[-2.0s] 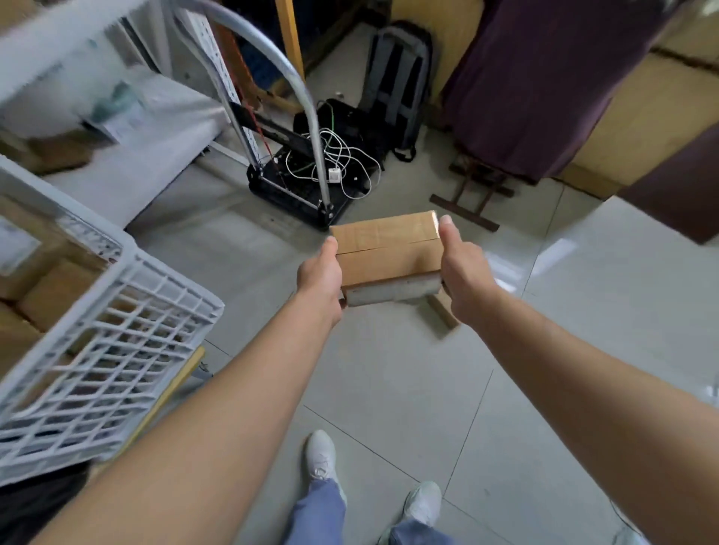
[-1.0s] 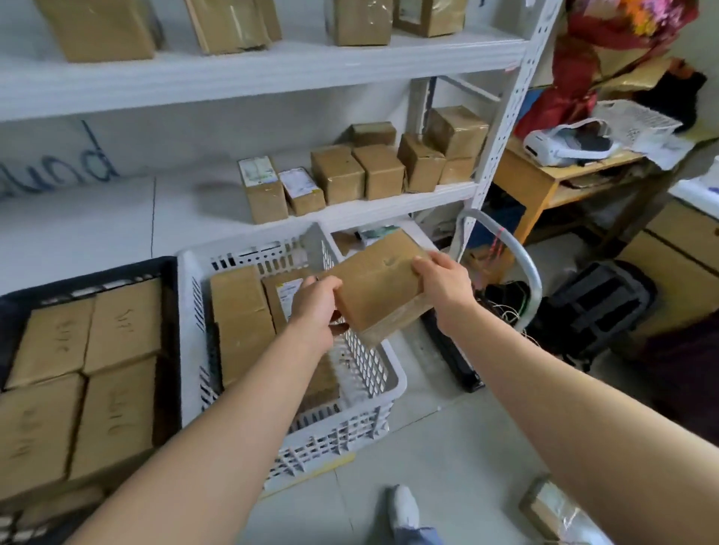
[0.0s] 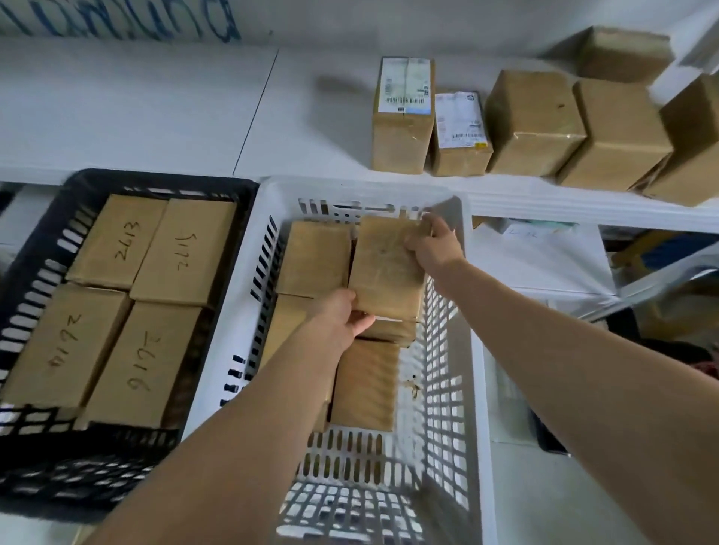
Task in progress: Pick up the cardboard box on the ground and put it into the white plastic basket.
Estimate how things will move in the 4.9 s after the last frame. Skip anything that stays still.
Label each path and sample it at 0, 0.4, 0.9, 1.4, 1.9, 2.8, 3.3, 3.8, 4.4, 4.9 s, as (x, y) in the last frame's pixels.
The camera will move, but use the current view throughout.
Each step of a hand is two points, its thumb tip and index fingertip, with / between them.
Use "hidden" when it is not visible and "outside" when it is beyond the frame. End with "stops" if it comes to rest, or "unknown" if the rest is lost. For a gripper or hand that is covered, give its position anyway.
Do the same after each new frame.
taped brown cardboard box: (388, 267) (381, 263) (376, 266) (372, 252) stops
left hand: (358, 296)/(360, 298) (369, 285)/(365, 286) (353, 281)/(354, 281) (358, 193)/(370, 207) unknown
right hand: (410, 243)/(422, 215) (401, 252)/(417, 228) (402, 249)/(413, 231) (443, 189)/(431, 196) unknown

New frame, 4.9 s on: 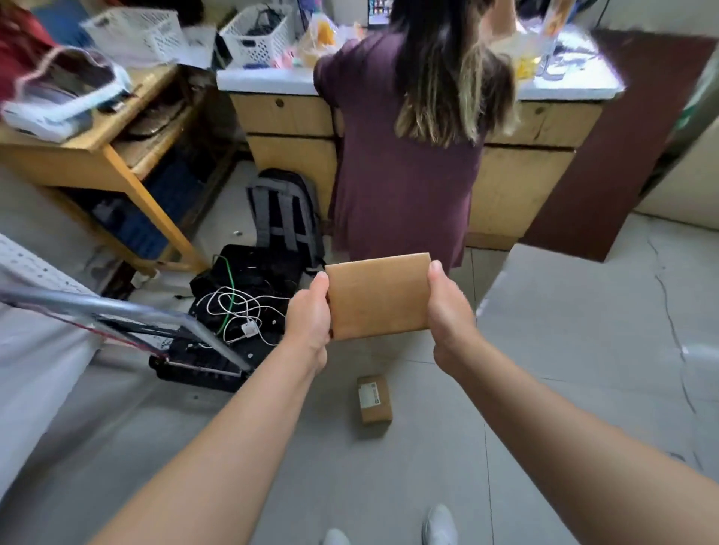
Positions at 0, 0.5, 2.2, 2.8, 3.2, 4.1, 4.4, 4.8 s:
plain brown cardboard box: (379, 296) (48, 262) outside outside outside outside stops
left hand: (323, 274)/(341, 286) outside unknown
right hand: (439, 262)/(422, 274) (125, 122)/(162, 181) outside outside outside outside outside outside

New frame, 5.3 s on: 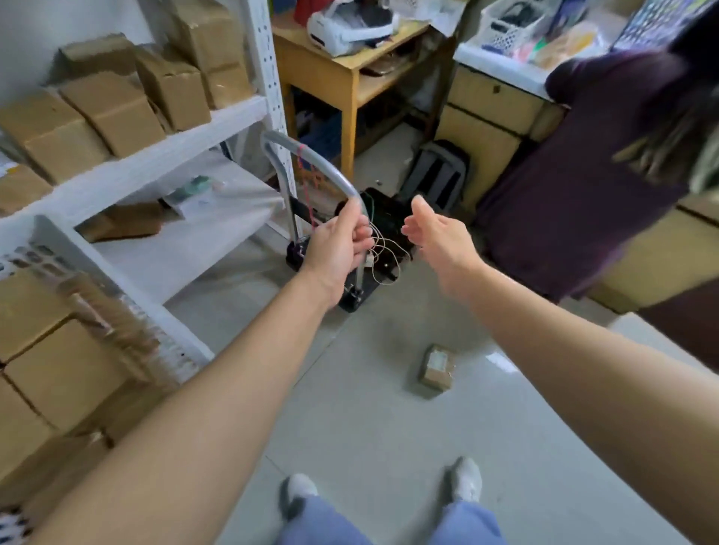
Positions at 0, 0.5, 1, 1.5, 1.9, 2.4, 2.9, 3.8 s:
cardboard box with white shipping labels: (437, 367) (437, 367) (437, 367) (441, 366) (440, 337) (433, 280) (355, 259) (147, 370)
left hand: (356, 201)/(373, 224) (441, 298)/(453, 310) (433, 360)/(437, 368) (427, 362)/(433, 370) (420, 327)/(428, 336) (394, 266)/(398, 278) (278, 220)/(293, 244) (6, 393)/(5, 403)
right hand: (412, 197)/(399, 228) (474, 283)/(474, 303) (454, 338)/(456, 345) (443, 343)/(444, 354) (455, 310)/(452, 326) (478, 247)/(466, 273) (429, 187)/(415, 225) (143, 250)/(178, 271)

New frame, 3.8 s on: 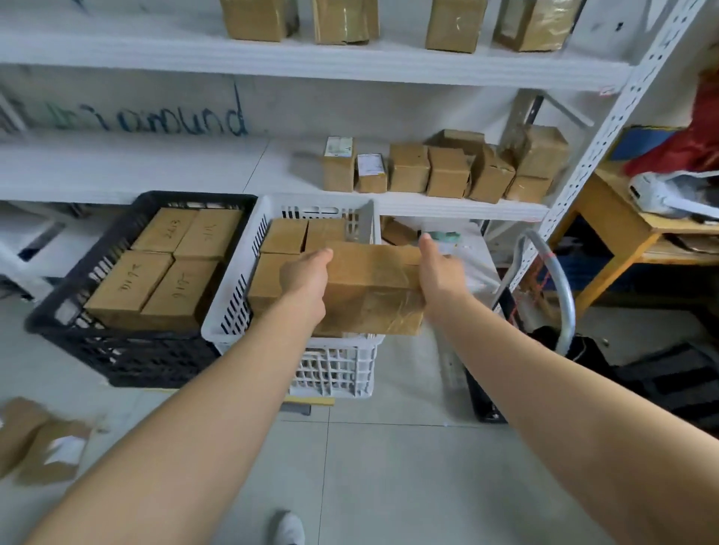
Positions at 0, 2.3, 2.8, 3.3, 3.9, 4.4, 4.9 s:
cardboard box with white shipping labels: (373, 288) (278, 345) (274, 347) stops
right hand: (422, 235)/(420, 258) (299, 313)/(300, 318) unknown

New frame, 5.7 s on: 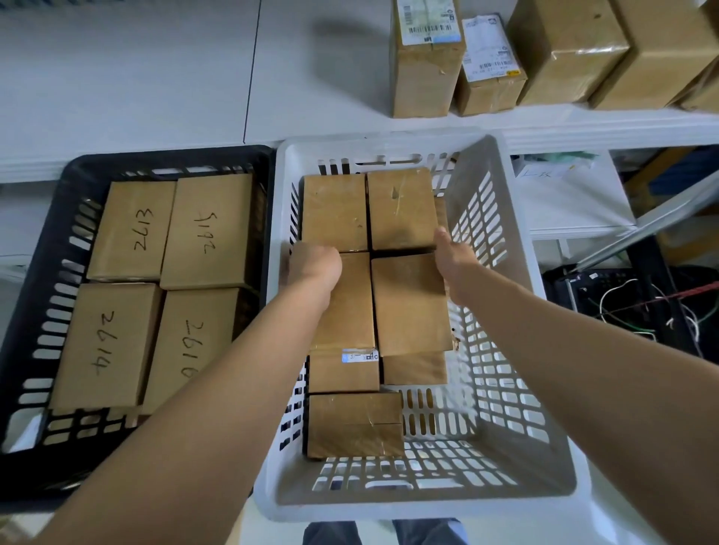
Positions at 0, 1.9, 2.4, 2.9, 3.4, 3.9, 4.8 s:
cardboard box marked 2614: (104, 344) (104, 344) (104, 344) (108, 346) (130, 359) (124, 361) (137, 364)
cardboard box marked 2616: (189, 346) (189, 346) (189, 346) (187, 353) (198, 360) stops
left hand: (319, 255)/(307, 243) (248, 285)/(266, 276) (33, 325)/(49, 312) (84, 327)/(95, 316) (92, 356)/(105, 352) (75, 284)/(83, 268) (106, 249)/(102, 226)
right hand: (442, 225)/(441, 247) (349, 238)/(339, 273) (147, 287)/(200, 285) (175, 317)/(222, 324) (171, 328)/(232, 329) (185, 291)/(237, 287) (203, 230)/(254, 231)

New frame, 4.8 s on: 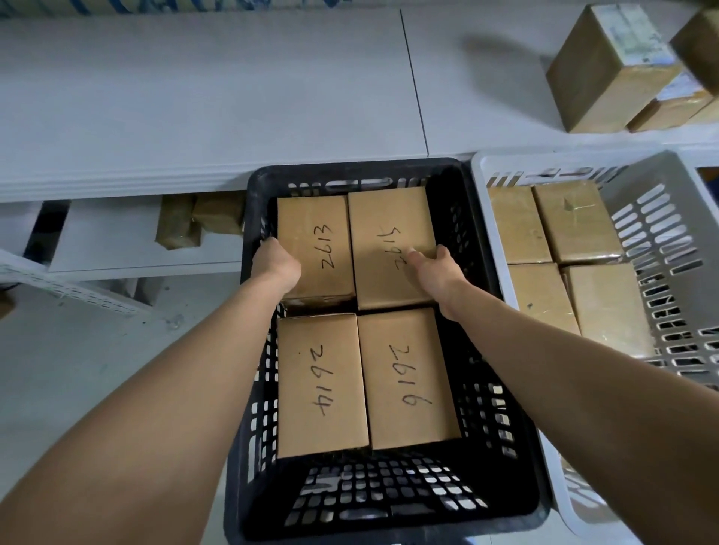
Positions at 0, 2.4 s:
cardboard box marked 2613: (316, 247) (314, 262)
left hand: (286, 264)/(272, 240) (295, 316)/(287, 307)
right hand: (411, 244)/(440, 244) (434, 294)/(436, 308)

